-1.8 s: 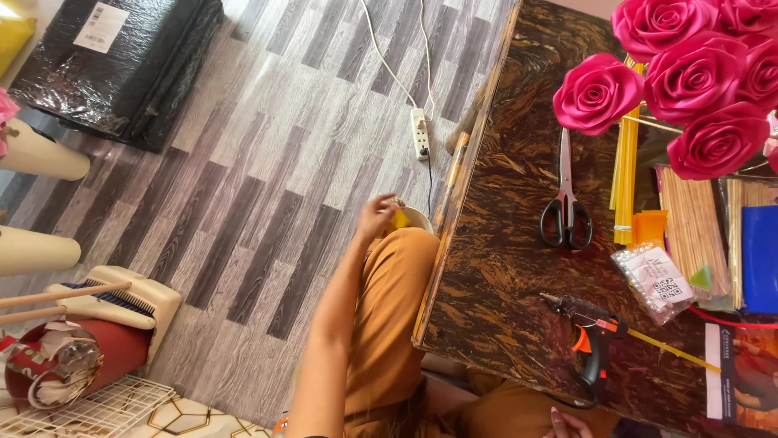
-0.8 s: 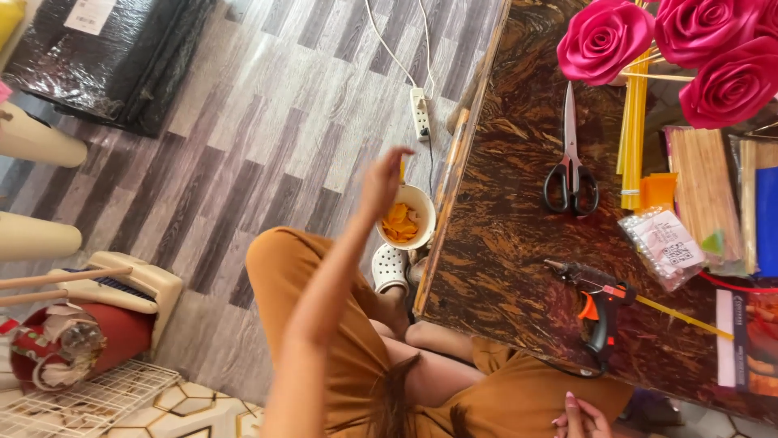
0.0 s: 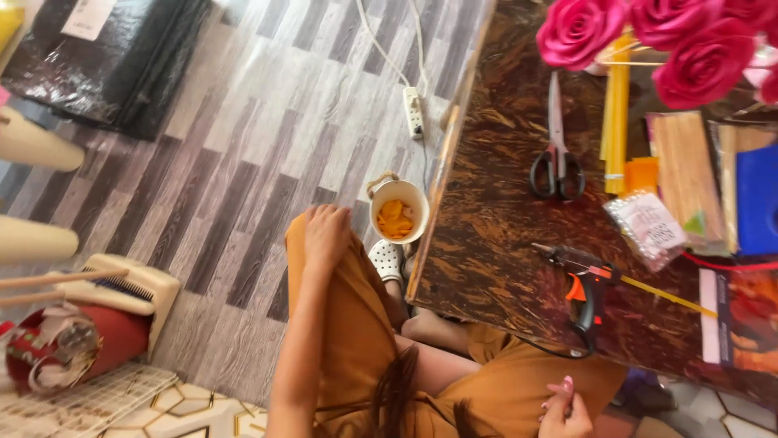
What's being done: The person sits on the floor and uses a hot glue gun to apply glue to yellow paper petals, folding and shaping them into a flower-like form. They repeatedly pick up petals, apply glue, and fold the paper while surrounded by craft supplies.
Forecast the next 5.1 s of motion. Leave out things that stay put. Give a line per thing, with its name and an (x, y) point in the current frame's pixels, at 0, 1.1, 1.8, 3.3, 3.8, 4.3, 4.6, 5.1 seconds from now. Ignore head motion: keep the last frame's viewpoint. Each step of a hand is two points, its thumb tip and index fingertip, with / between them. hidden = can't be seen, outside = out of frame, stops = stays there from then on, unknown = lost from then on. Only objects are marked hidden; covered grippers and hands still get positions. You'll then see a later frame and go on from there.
black and orange hot glue gun: (581, 273) (581, 273) (587, 280) (632, 300) (636, 301) (638, 306) (640, 308) (574, 265)
yellow petal strip: hidden (708, 182) (522, 280) (520, 271) (530, 278) (526, 295) (536, 294) (521, 304)
left hand: (345, 217)/(349, 218) (412, 312)/(402, 320) (541, 270)/(560, 299) (539, 281)/(536, 286) (544, 285)/(544, 291) (547, 296)/(545, 288) (554, 306)/(552, 308) (536, 308)/(532, 340)
right hand: (569, 380)/(548, 385) (725, 160)/(726, 150) (623, 298)/(648, 306) (625, 321)/(657, 330) (627, 325)/(666, 324) (629, 328)/(663, 331) (628, 329)/(657, 334) (558, 280)/(600, 283)

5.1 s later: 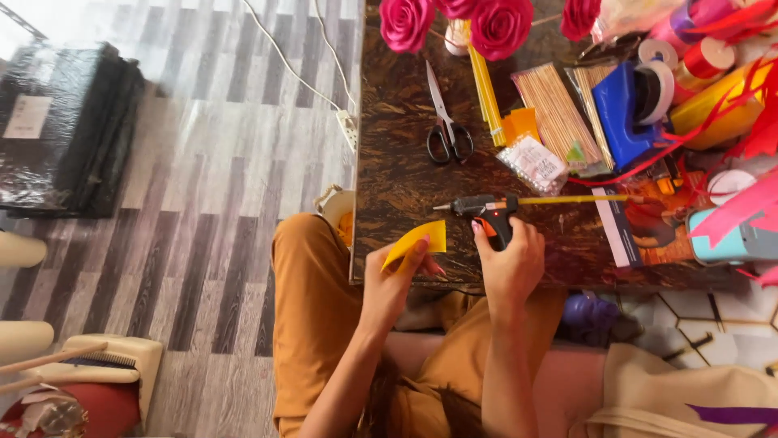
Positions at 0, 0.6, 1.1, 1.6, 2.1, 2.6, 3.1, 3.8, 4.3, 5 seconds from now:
black and orange hot glue gun: (486, 213) (485, 217) (479, 208) (479, 208) (479, 208) (479, 208) (479, 208) (479, 208) (482, 214) (481, 231)
yellow petal strip: (416, 241) (385, 229) (427, 242) (421, 242) (416, 241) (411, 246) (415, 248) (410, 242) (385, 228) (384, 226)
left hand: (427, 240)/(434, 270) (400, 226)/(410, 239) (448, 246)/(452, 248) (449, 248)/(451, 239) (437, 242)/(451, 254) (444, 249)/(449, 246) (440, 252)/(448, 251) (440, 249)/(439, 244) (402, 228)/(406, 221) (402, 229)/(403, 222)
right hand: (474, 228)/(510, 221) (486, 236)/(512, 232) (459, 258)/(468, 237) (456, 248)/(463, 243) (459, 245)/(452, 239) (458, 250)/(445, 242) (478, 251)/(470, 233) (446, 243)/(444, 238) (465, 231)/(505, 227) (470, 242)/(486, 249)

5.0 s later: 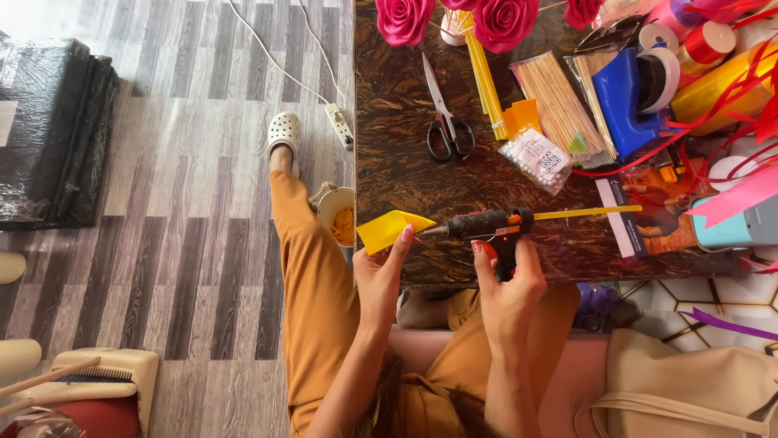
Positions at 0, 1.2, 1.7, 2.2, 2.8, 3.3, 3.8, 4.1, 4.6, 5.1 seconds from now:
black and orange hot glue gun: (491, 229) (513, 212) (512, 212) (511, 214) (506, 222) (510, 216) (506, 223) stops
yellow petal strip: (391, 229) (409, 213) (408, 214) (408, 214) (414, 216) (407, 218) (430, 211) (441, 227) (458, 220) (466, 228)
left hand: (411, 231)/(411, 224) (430, 215)/(438, 223) (428, 216)/(437, 222) (427, 217)/(435, 220) (426, 219)/(427, 232) (427, 219)/(434, 235) (448, 222)/(443, 243) (455, 240)/(456, 257) (452, 246)/(460, 244) (463, 258)/(467, 249)
right hand: (480, 241)/(497, 247) (503, 228)/(525, 226) (503, 228)/(525, 224) (502, 230)/(526, 228) (499, 234)/(525, 231) (499, 229)/(539, 221) (499, 227)/(516, 218) (477, 248)/(473, 250) (489, 244)/(478, 246) (501, 254)/(483, 255)

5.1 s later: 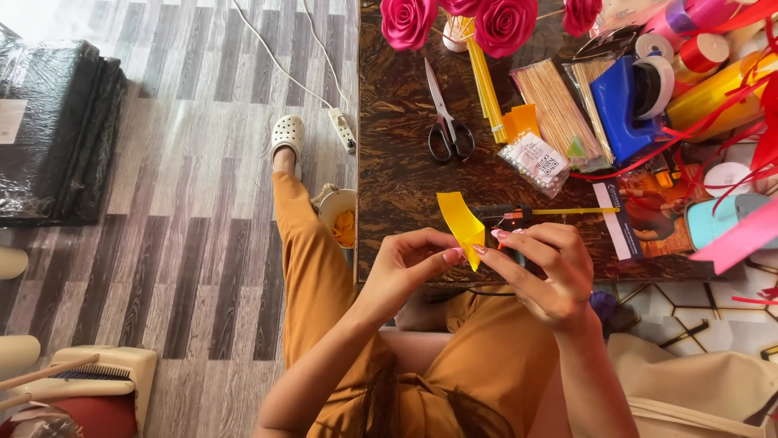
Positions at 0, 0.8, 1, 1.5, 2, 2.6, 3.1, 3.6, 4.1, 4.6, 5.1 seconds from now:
yellow petal strip: (463, 226) (469, 236) (468, 231) (475, 240) (475, 242) (467, 244) (463, 250) (448, 232) (451, 217) (414, 202) (399, 196)
left hand: (460, 256)/(464, 248) (468, 264)/(474, 259) (466, 263)/(473, 260) (469, 276)/(475, 268) (470, 279)/(475, 271) (475, 293)/(473, 280) (468, 287)/(473, 284) (460, 261)/(457, 269) (432, 236)/(458, 248) (407, 202)/(416, 222) (392, 198)/(392, 221)
right hand: (497, 252)/(479, 252) (494, 263)/(487, 262) (491, 265)/(488, 265) (497, 273)/(492, 273) (493, 271)/(499, 268) (495, 280)/(491, 274) (484, 281)/(496, 235) (478, 264)/(480, 258) (471, 230)/(471, 233) (478, 238)/(488, 212) (500, 276)/(509, 282)

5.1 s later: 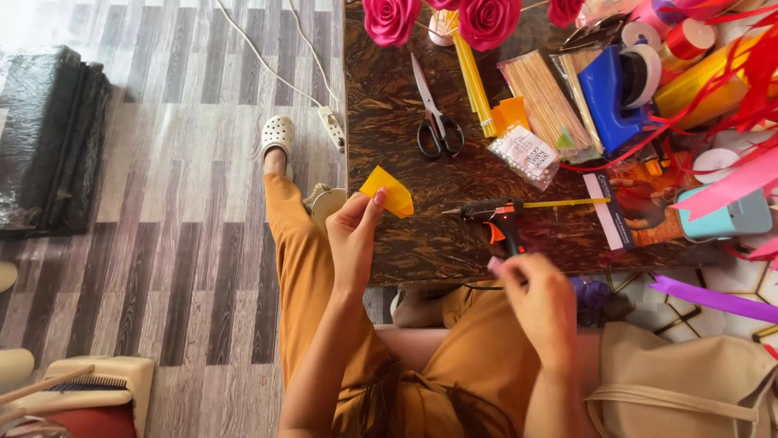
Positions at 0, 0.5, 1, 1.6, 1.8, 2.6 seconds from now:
black and orange hot glue gun: (494, 215) (501, 210) (517, 216) (512, 213) stops
yellow petal strip: (389, 192) (407, 213) (418, 226) (423, 229) stops
left hand: (382, 194)/(383, 218) (397, 208)/(403, 216) (410, 216)/(412, 216) (415, 219)/(416, 216) stops
right hand: (494, 268)/(503, 274) (491, 225)/(519, 222) (503, 228)/(519, 237) (504, 230)/(521, 236) stops

